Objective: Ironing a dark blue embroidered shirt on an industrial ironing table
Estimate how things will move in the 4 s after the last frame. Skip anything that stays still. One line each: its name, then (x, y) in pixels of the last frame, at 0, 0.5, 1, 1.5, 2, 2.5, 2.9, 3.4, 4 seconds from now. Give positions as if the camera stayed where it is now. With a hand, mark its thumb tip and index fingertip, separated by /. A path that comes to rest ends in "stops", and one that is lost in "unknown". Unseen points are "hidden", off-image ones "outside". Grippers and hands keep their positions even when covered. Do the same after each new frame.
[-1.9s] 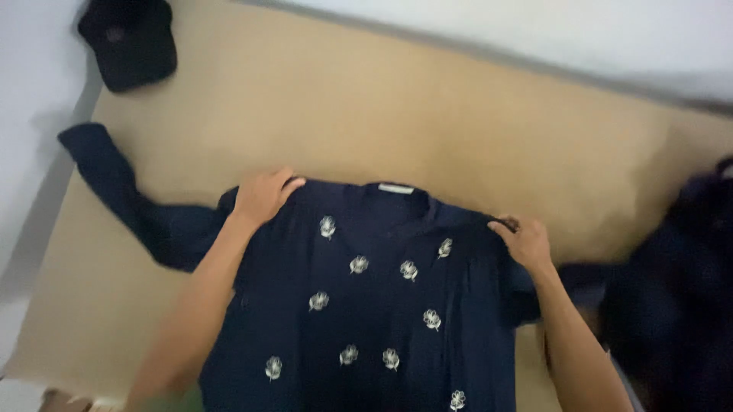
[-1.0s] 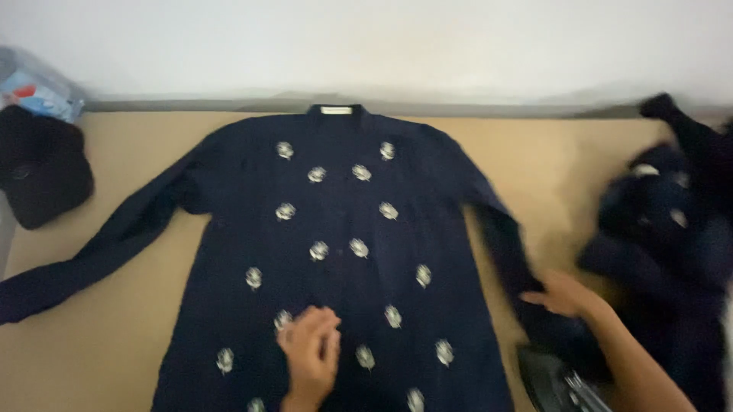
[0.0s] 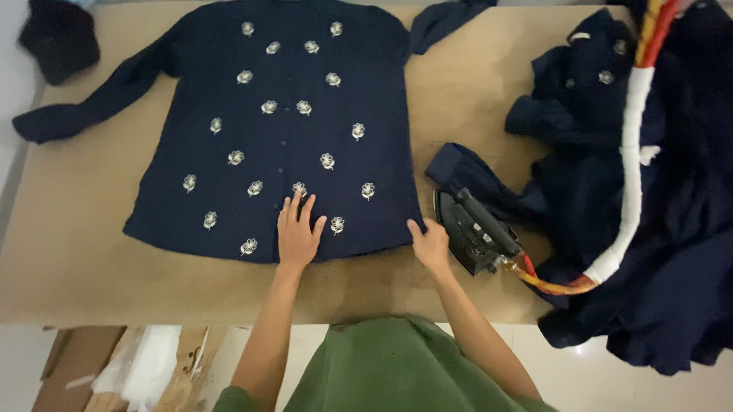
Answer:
black steam iron: (472, 231) (466, 234) (416, 161) (411, 174) (408, 227) (322, 260) (380, 254) (454, 226) (435, 227)
left hand: (325, 218)/(314, 198) (421, 238)/(418, 209) (430, 267)/(427, 231) (421, 276)/(420, 251) (290, 251)/(288, 259) (233, 261)/(233, 265) (281, 264)/(267, 246) (256, 246)/(262, 240) (261, 252)/(266, 241)
right hand: (410, 223)/(415, 229) (448, 218)/(466, 215) (396, 124)/(419, 117) (392, 146)/(411, 157) (379, 227)/(400, 211) (285, 267)/(303, 245) (348, 260)/(372, 246) (440, 202)/(461, 192) (283, 261)/(283, 257)

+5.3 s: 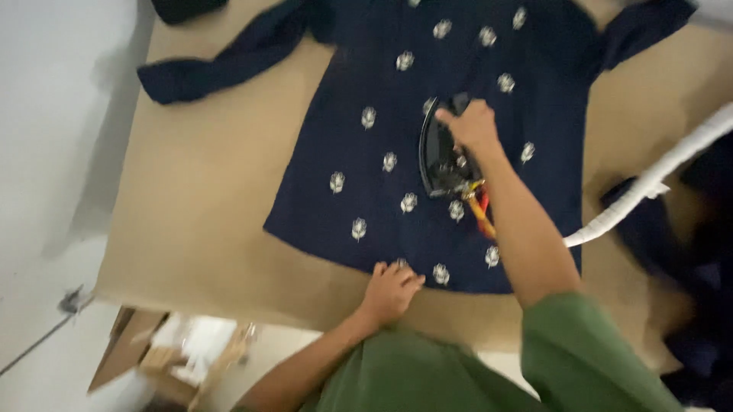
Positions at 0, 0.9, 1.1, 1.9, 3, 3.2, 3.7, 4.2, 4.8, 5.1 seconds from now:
dark blue embroidered shirt: (452, 120) (452, 120) (452, 120) (450, 131) (449, 137) stops
black steam iron: (447, 151) (367, 273) (338, 266) (318, 232) (297, 193) (285, 241) (378, 167) (390, 208) (493, 271) (541, 187)
left hand: (421, 288)/(421, 282) (278, 224)/(273, 228) (273, 227)/(261, 231) (338, 44)/(319, 37) (272, 249)/(265, 260) (243, 202)/(239, 214) (278, 216)/(271, 215) (347, 163)/(336, 141) (409, 193)/(396, 172) (515, 270)/(513, 246)
right hand: (440, 115)/(467, 116) (338, 263)/(363, 243) (307, 258)/(328, 239) (275, 255)/(299, 239) (263, 190)/(281, 190) (242, 252)/(270, 243) (358, 148)/(378, 156) (367, 188)/(394, 187) (468, 282)/(483, 274) (517, 166)/(528, 169)

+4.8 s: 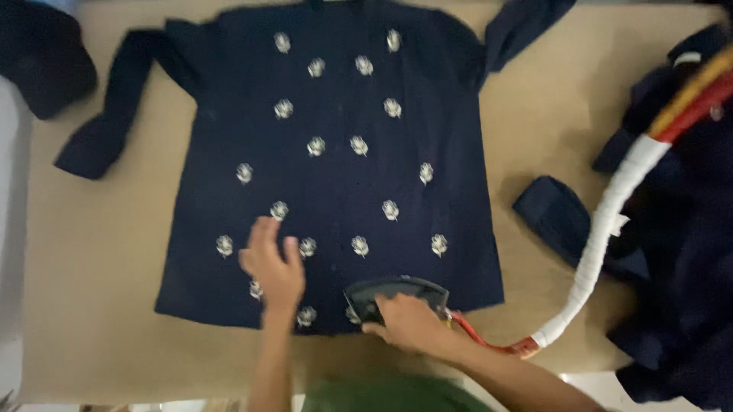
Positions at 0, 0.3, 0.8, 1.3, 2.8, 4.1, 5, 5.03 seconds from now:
dark blue embroidered shirt: (336, 166) (336, 166) (336, 166) (336, 166) outside outside outside outside
black steam iron: (399, 303) (432, 214) (492, 330) (551, 258) outside stops
left hand: (289, 243)/(273, 224) (420, 298)/(414, 273) (353, 295)/(347, 283) (180, 262)/(159, 258) (387, 382)/(385, 381) outside outside outside
right hand: (362, 325)/(385, 310) (397, 193)/(418, 190) (440, 315)/(456, 295) (541, 241)/(571, 235) outside outside outside outside

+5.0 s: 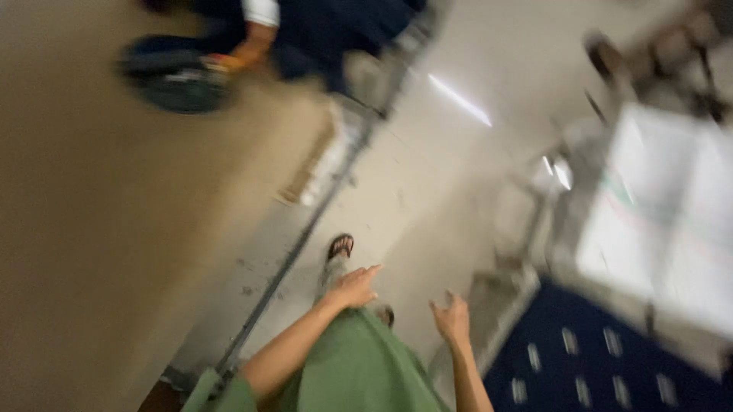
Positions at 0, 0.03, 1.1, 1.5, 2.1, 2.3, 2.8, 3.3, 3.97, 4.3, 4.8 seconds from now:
black steam iron: (174, 74) (174, 74) (7, 205) outside stops
dark blue embroidered shirt: hidden hidden outside (189, 151) (138, 202) (143, 208) (121, 247) (139, 257) (137, 267) (81, 289) (106, 286)
left hand: (373, 291)/(379, 263) (367, 276)/(370, 251) (9, 159)/outside (134, 204)/(154, 213) (77, 248)/(38, 267) (125, 262)/(109, 257) outside outside (103, 305)/(147, 318) (30, 320)/(51, 323) (125, 337)/(117, 301)
right hand: (433, 302)/(447, 291) (422, 288)/(437, 277) (223, 73)/(234, 84) (151, 159)/(149, 142) (133, 192)/(115, 181) (127, 244)/(106, 236) (120, 168)/(109, 130) (181, 166)/(175, 163) (155, 220)/(132, 218) (138, 199)/(110, 208) (131, 152)/(110, 159)

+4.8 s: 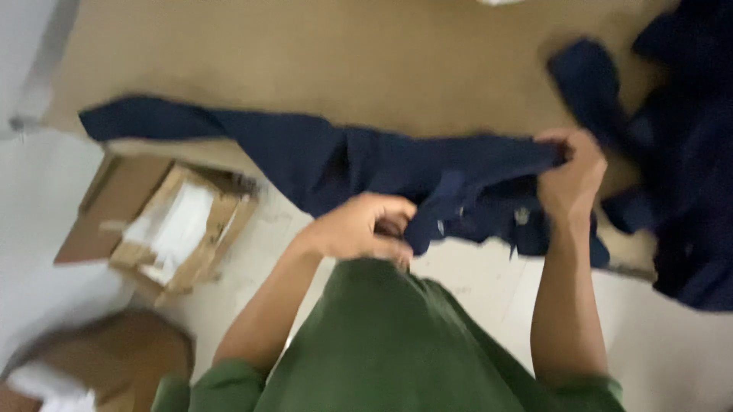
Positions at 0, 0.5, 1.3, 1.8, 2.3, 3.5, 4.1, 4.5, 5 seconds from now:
dark blue embroidered shirt: (418, 189) (456, 226) (356, 238) (289, 254) (195, 195) (263, 122) (270, 117) (253, 126) (254, 119)
left hand: (415, 272)/(430, 232) (417, 249)/(420, 257) (312, 242)/(328, 257) (185, 287)/(195, 280) unknown
right hand: (545, 155)/(537, 142) (428, 282)/(448, 276) (407, 217)/(415, 201) (408, 252)/(399, 231) (496, 194)/(488, 176) (527, 122)/(535, 133) (530, 136)/(528, 140) (539, 132)/(547, 139) (535, 128)/(548, 137)

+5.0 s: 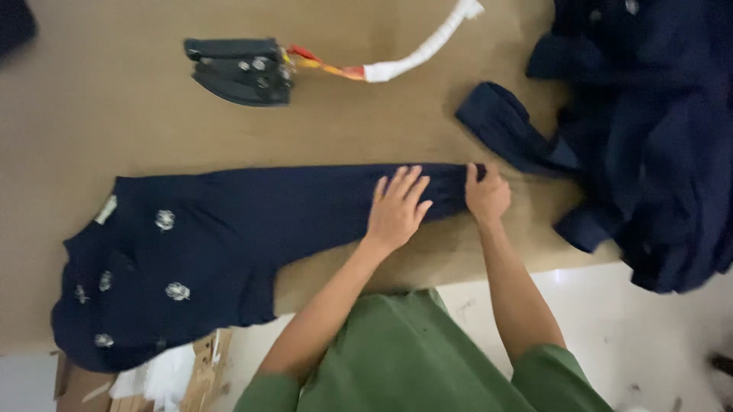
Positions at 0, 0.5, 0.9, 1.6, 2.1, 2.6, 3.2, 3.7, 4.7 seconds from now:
black steam iron: (242, 72) (242, 72) (242, 72) (447, 80) (477, 191) (428, 223) (320, 194) (228, 213) (271, 261)
left hand: (428, 205)/(423, 181) (440, 199)/(436, 170) (440, 196)/(435, 168) (438, 196)/(430, 160) (417, 204)/(412, 180) (266, 272)/(269, 244) (175, 203)/(149, 194) (146, 179)/(152, 192) (205, 174)/(186, 146)
right hand: (472, 169)/(486, 172) (477, 150)/(495, 153) (229, 47)/(224, 22) (431, 77)/(446, 67) (456, 163)/(479, 167) (403, 235)/(414, 211) (288, 173)/(320, 163) (198, 223)/(237, 205) (245, 282)/(275, 255)

